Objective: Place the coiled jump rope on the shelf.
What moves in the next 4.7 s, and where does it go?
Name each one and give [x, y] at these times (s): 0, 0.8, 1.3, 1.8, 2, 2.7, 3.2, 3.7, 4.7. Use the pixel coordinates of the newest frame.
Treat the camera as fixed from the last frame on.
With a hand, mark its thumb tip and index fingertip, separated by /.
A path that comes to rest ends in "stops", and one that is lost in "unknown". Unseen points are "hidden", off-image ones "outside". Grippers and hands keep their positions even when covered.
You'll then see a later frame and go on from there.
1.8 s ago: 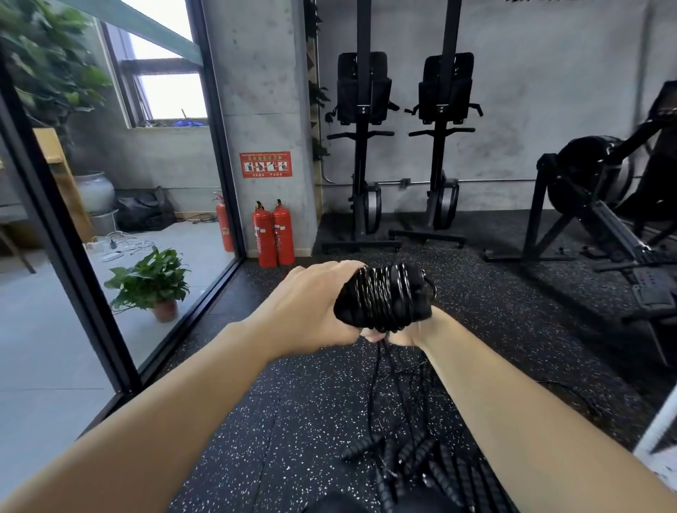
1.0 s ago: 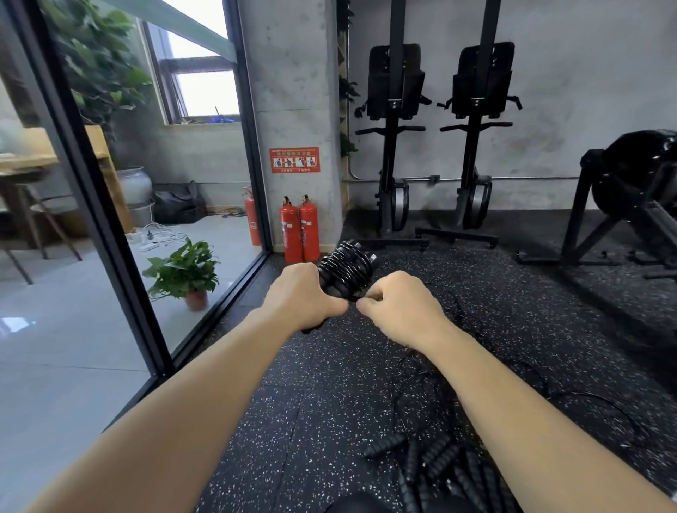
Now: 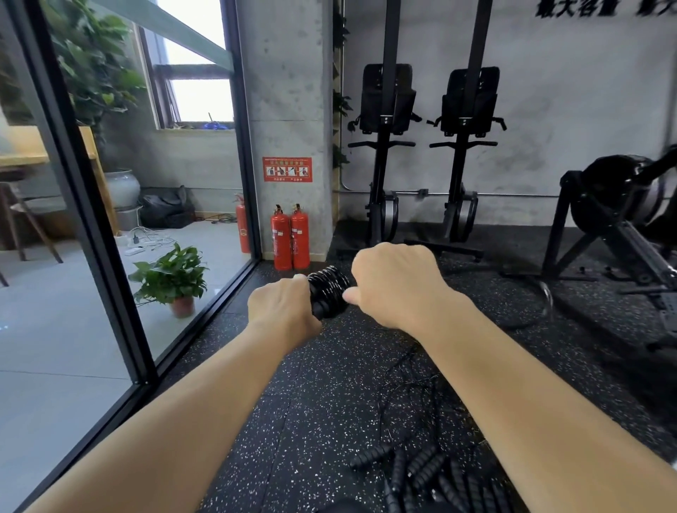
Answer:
black jump rope with foam handles: [326, 293] [384, 313] [378, 290] [332, 262] [322, 264] [361, 347] [383, 326] [370, 281] [312, 269]
left hand: [314, 311]/[300, 292] [363, 330]/[371, 295] [359, 326]/[359, 292] [328, 293]/[308, 278] [320, 294]/[296, 280] [341, 365]/[330, 333] [360, 366]/[349, 340] [372, 316]/[360, 283] [309, 256]/[349, 277]
right hand: [344, 278]/[372, 280] [363, 241]/[411, 277] [389, 278]/[382, 292] [346, 304]/[366, 330] [346, 305]/[359, 321] [341, 310]/[367, 313] [359, 292]/[372, 312] [362, 292]/[383, 312] [353, 292]/[354, 286]

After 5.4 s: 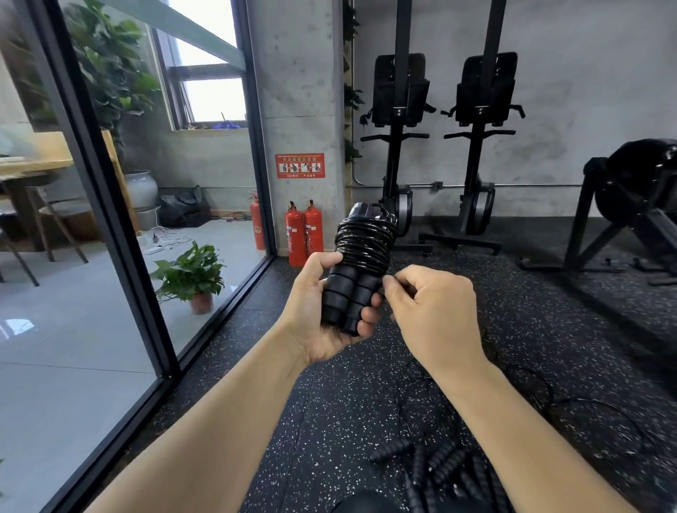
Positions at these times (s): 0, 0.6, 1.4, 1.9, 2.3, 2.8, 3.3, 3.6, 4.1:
black jump rope with foam handles: [358, 264] [352, 265] [361, 268] [361, 275] [369, 280] [368, 287] [377, 285] [372, 277] [362, 277]
left hand: [351, 256]/[387, 286] [348, 255]/[380, 285] [356, 263]/[378, 289] [363, 276]/[377, 300] [371, 298]/[381, 312] [375, 297]/[390, 313] [385, 281]/[399, 306] [379, 268]/[398, 294] [367, 262]/[394, 292]
right hand: [386, 275]/[389, 299] [374, 290]/[378, 289] [365, 286]/[385, 279] [369, 291]/[380, 293] [372, 302]/[383, 305] [388, 300]/[382, 299] [401, 284]/[402, 285] [398, 277]/[400, 276] [385, 278]/[385, 272]

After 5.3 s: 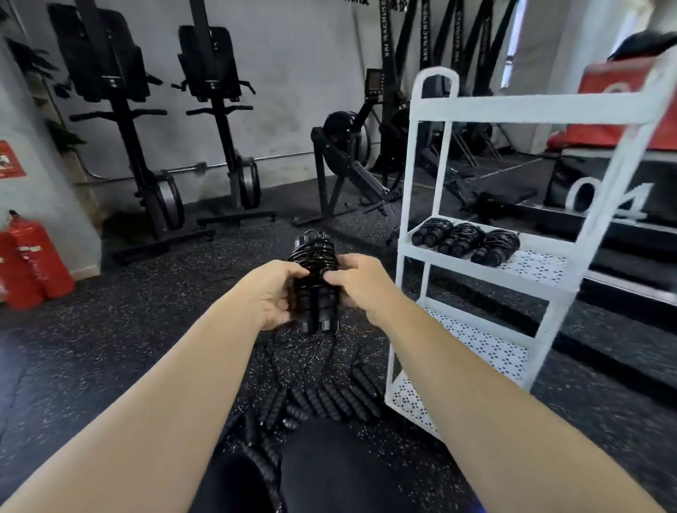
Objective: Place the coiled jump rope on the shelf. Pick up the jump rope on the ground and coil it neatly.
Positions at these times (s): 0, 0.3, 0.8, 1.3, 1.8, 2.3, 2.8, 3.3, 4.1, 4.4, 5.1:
black jump rope with foam handles: [314, 279] [383, 277] [464, 247] [542, 236] [531, 260] [541, 261] [541, 261] hidden hidden hidden hidden
black jump rope with foam handles: [241, 425] [241, 425] [241, 425] [241, 425] [241, 425] [241, 425] [241, 425] [241, 425] [243, 408] [243, 416] [234, 422]
left hand: [308, 279]/[317, 283] [383, 271]/[391, 277] [460, 235]/[467, 236] [486, 223]/[478, 215] [485, 222]/[480, 216] [459, 208]/[453, 201] [245, 252]/[244, 244] [194, 322]/[200, 320] [258, 406]/[244, 419] [258, 419]/[244, 428] [239, 431]/[222, 424]
right hand: [324, 278]/[324, 265] [394, 273]/[394, 268] [474, 238]/[473, 234] [540, 230]/[560, 241] [529, 248]/[538, 247] [491, 205]/[507, 207] [274, 244]/[287, 231] [239, 320]/[235, 309] [271, 380]/[265, 376] [271, 385]/[267, 381] [266, 387]/[264, 384]

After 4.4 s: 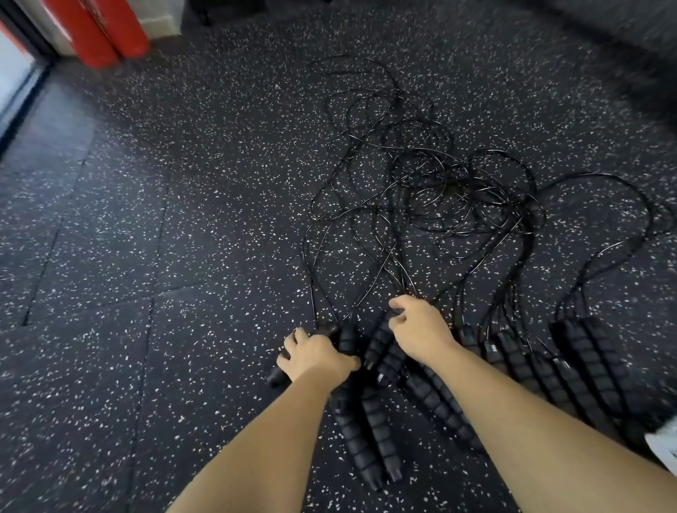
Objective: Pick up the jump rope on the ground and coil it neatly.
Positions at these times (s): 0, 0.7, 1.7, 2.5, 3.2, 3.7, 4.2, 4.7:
black jump rope with foam handles: [334, 341] [319, 342] hidden hidden hidden hidden hidden hidden
left hand: [360, 359]/[334, 357] [325, 362]/[300, 334] unknown

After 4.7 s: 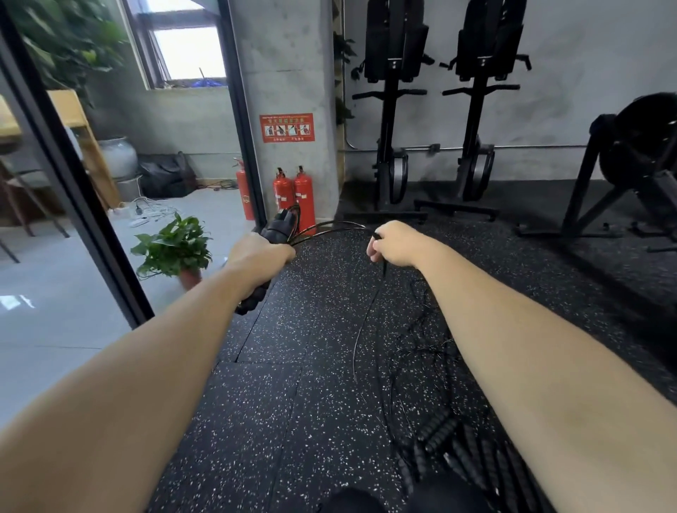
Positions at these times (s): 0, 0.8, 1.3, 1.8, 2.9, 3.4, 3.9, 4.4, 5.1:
black jump rope with foam handles: [270, 254] [255, 246] [325, 259] [267, 214] [355, 250] [309, 209] [308, 198] [332, 247] [369, 289]
left hand: [289, 257]/[279, 262] [276, 238]/[268, 242] [352, 257]/[349, 258] [292, 202]/[284, 204] [380, 245]/[378, 246] [344, 205]/[333, 210] [332, 206]/[320, 209] [325, 262]/[319, 230] [367, 311]/[363, 280]
right hand: [381, 244]/[370, 256] [385, 257]/[390, 280] [347, 249]/[351, 257] [386, 255]/[393, 280] [366, 245]/[371, 254] [382, 252]/[396, 280] [396, 242]/[379, 265] [394, 224]/[389, 240] [397, 232]/[416, 270]

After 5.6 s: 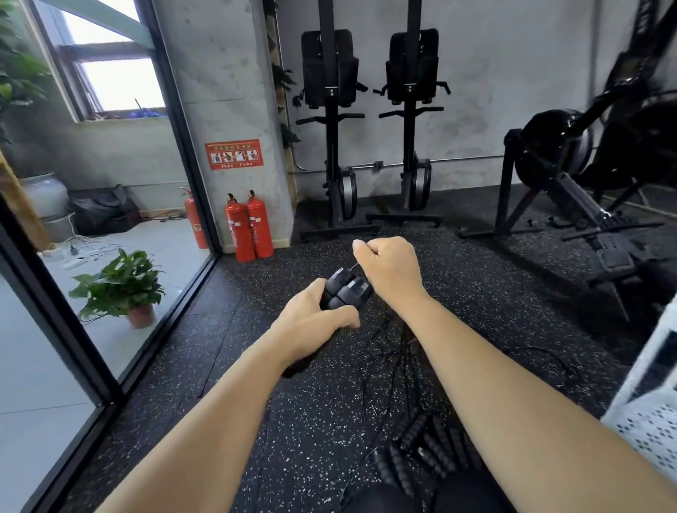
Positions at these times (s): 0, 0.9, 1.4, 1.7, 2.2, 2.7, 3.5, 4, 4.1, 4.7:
black jump rope with foam handles: [334, 305] [300, 313] [262, 270] [269, 265] [338, 308] [328, 262] [309, 307] [321, 283] [322, 277] [325, 271]
left hand: [360, 317]/[339, 307] [339, 318]/[324, 294] [285, 299]/[258, 284] [266, 283]/[248, 261] [332, 316]/[323, 288] [345, 291]/[325, 267] [346, 308]/[332, 302] [356, 290]/[333, 270] [360, 283]/[330, 265] [320, 282]/[304, 260]
right hand: [357, 240]/[380, 270] [326, 287]/[343, 298] [334, 241]/[360, 268] [308, 230]/[327, 252] [299, 217]/[343, 229] [335, 247]/[342, 260] [335, 264]/[347, 298] [346, 251]/[353, 290] [352, 251]/[371, 293] [315, 215]/[351, 232]

